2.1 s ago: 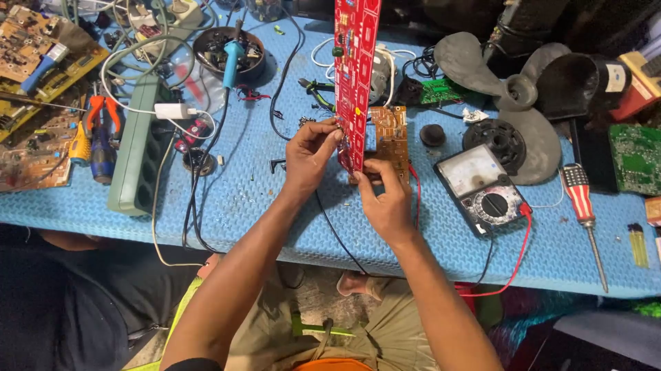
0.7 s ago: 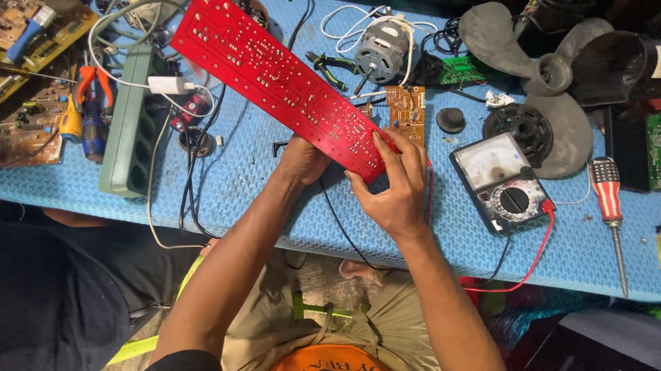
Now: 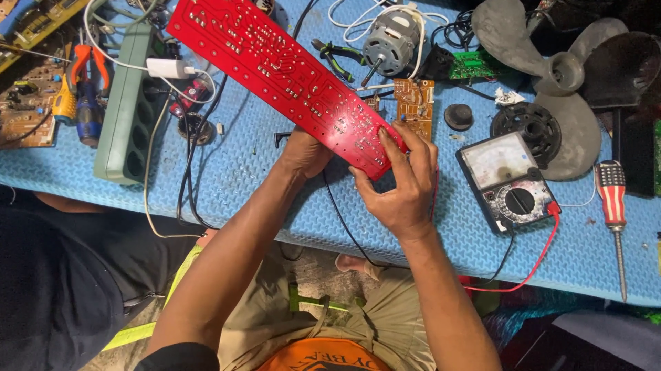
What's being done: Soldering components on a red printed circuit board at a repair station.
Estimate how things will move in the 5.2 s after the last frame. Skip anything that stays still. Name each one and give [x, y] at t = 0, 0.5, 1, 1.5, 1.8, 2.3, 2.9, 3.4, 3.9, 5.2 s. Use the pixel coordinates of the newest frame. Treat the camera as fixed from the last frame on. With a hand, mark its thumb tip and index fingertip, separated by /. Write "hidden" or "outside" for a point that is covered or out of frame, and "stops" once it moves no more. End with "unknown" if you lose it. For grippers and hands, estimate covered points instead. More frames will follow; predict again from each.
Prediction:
long red printed circuit board: [290, 83] [279, 75] [347, 63] [348, 88] [347, 111] [339, 118] [335, 122] [335, 122] [335, 122] [327, 117]
blue-handled soldering iron: [234, 1] [234, 1] [234, 1] [235, 0] outside outside [484, 149] [586, 166] [504, 142] [412, 126]
left hand: [351, 122]/[357, 109] [352, 125]/[354, 110] [306, 114]/[309, 94] [242, 43]/[221, 31] [216, 30]/[223, 42] [241, 56]/[233, 29] [417, 232]/[413, 187] [407, 299]/[416, 273] [373, 312]/[384, 298] [336, 165]/[330, 143]
right hand: [353, 164]/[380, 132] [348, 174]/[376, 136] [372, 161]/[395, 131] [376, 164]/[405, 137] [366, 172]/[391, 147] [372, 183]/[386, 167] [421, 221]/[437, 184] [499, 214]/[505, 224] [452, 193]/[448, 193] [363, 181]/[372, 157]

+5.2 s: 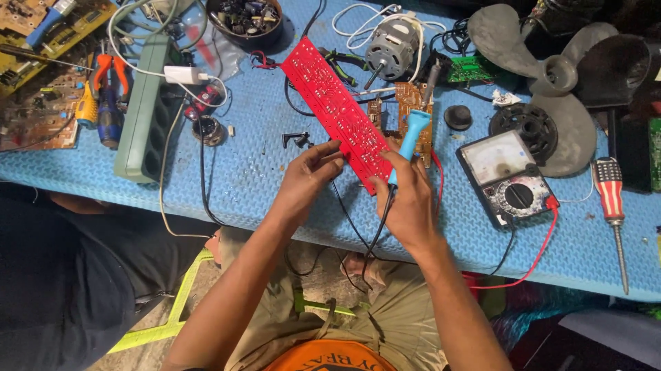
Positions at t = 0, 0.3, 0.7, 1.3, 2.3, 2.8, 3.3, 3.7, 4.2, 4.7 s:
long red printed circuit board: [338, 114] [341, 118] [325, 123] [342, 78] [464, 72] [475, 83] [473, 82] [464, 81] [450, 81] [451, 76]
blue-handled soldering iron: [417, 122] [446, 125] [464, 123] [413, 120] [383, 101] [378, 112] [376, 116] [375, 115] [371, 113] [370, 112]
left hand: [345, 162]/[338, 142] [342, 163]/[330, 138] [324, 145]/[325, 140] [358, 157]/[351, 144] [381, 172]/[378, 160] [382, 175]/[381, 166] [384, 177]/[386, 168] [377, 172]/[380, 166] [370, 167]/[375, 156] [377, 176]/[379, 169]
right hand: [371, 176]/[380, 152] [397, 160]/[411, 147] [405, 163]/[420, 160] [352, 187]/[379, 158] [390, 203]/[425, 141] [388, 212]/[421, 142] [391, 212]/[409, 142] [389, 216]/[411, 147] [380, 209]/[418, 134] [389, 214]/[399, 132]

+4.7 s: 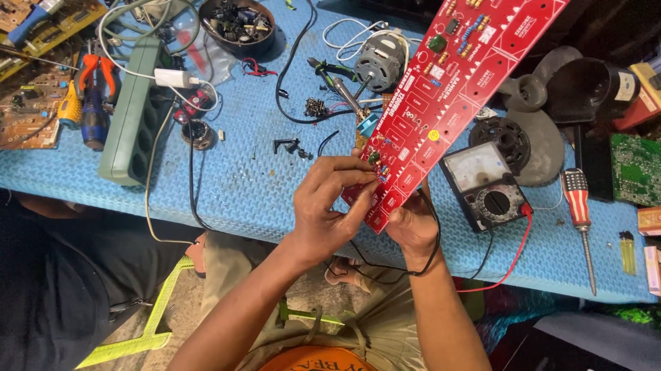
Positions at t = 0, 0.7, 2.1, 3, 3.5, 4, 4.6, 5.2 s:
long red printed circuit board: [445, 93] [447, 95] [469, 100] [465, 97] [458, 89] [471, 96] [471, 95] [450, 89]
left hand: [374, 183]/[376, 177] [378, 190]/[382, 184] [381, 199]/[389, 191] [375, 189]/[383, 184] [394, 192]/[399, 193] [389, 201]/[400, 201] [381, 192]/[387, 188] [371, 173]/[369, 172]
right hand: [384, 220]/[392, 142] [385, 221]/[392, 145] [412, 230]/[392, 152] [387, 224]/[396, 146] [394, 218]/[382, 148] [407, 210]/[387, 167] [406, 204]/[396, 151] [385, 209]/[400, 148]

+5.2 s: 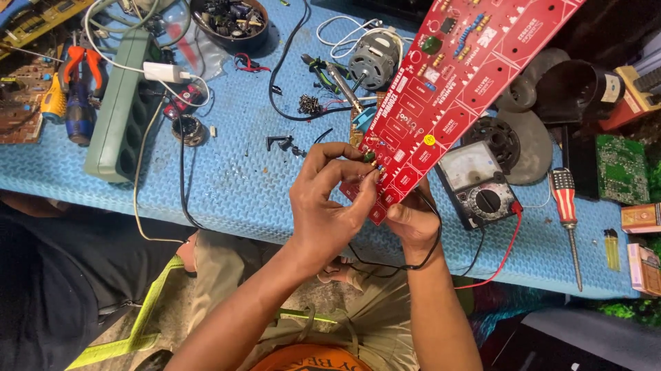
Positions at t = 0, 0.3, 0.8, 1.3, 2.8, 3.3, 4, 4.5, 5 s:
long red printed circuit board: [449, 88] [440, 90] [424, 90] [433, 89] [450, 92] [448, 100] [444, 95] [433, 94] [439, 97]
blue-handled soldering iron: [362, 117] [363, 115] [360, 115] [358, 117] [360, 126] [359, 127] stops
left hand: [371, 171]/[369, 170] [369, 167]/[362, 169] [366, 167]/[356, 169] [368, 166]/[361, 168] [378, 193]/[379, 177] [377, 192]/[375, 182] [375, 188]/[374, 179] [370, 187]/[370, 178] [373, 189]/[374, 182]
right hand: [382, 207]/[397, 146] [381, 208]/[409, 145] [374, 202]/[402, 145] [379, 199]/[399, 147] [379, 213]/[379, 154] [379, 213]/[390, 153] [378, 211]/[381, 160] [380, 210]/[386, 151] [380, 210]/[388, 154]

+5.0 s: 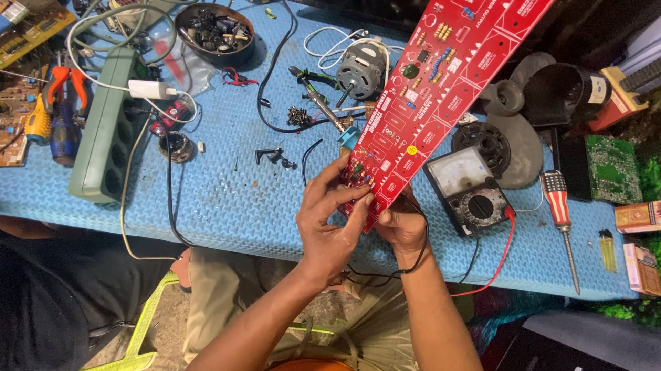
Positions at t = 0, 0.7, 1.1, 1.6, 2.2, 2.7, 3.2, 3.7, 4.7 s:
long red printed circuit board: [430, 100] [429, 100] [429, 100] [429, 100] [428, 100] [412, 104] [410, 104] [402, 107] [391, 103]
left hand: [368, 194]/[368, 187] [366, 197]/[367, 189] [366, 197]/[367, 192] [365, 198]/[367, 192] [368, 201]/[368, 193] [364, 198]/[366, 185] [361, 196]/[361, 181] [367, 154]/[361, 149] [317, 153]/[321, 152]
right hand: [376, 215]/[381, 159] [376, 215]/[376, 156] [375, 215]/[375, 158] [376, 214]/[371, 163] [379, 223]/[371, 161] [378, 226]/[370, 151] [381, 229]/[372, 150] [401, 220]/[375, 152] [380, 212]/[369, 146]

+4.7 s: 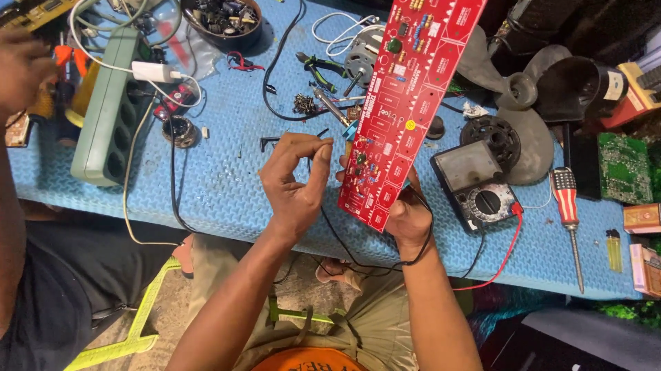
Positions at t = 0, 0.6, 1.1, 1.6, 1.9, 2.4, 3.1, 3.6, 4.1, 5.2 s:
long red printed circuit board: [405, 95] [407, 97] [408, 98] [410, 99] [409, 99] [411, 98] [410, 100] [408, 99] [408, 99] [419, 81]
blue-handled soldering iron: [349, 129] [356, 126] [357, 129] [357, 128] [357, 127] [358, 129] [358, 130] [357, 130] [358, 130] [370, 121]
left hand: [326, 144]/[330, 143] [327, 163]/[328, 162] [331, 167]/[334, 163] [334, 167]/[336, 165] [335, 168]/[337, 167] [335, 169]/[338, 168] [338, 169]/[339, 168] [337, 168]/[339, 166] [337, 169]/[339, 168] [362, 193]/[356, 176]
right hand: [388, 207]/[379, 139] [398, 211]/[383, 144] [401, 209]/[384, 141] [405, 204]/[385, 139] [402, 203]/[385, 139] [405, 205]/[387, 141] [407, 206]/[390, 140] [402, 205]/[392, 140] [394, 206]/[394, 141] [407, 194]/[404, 149]

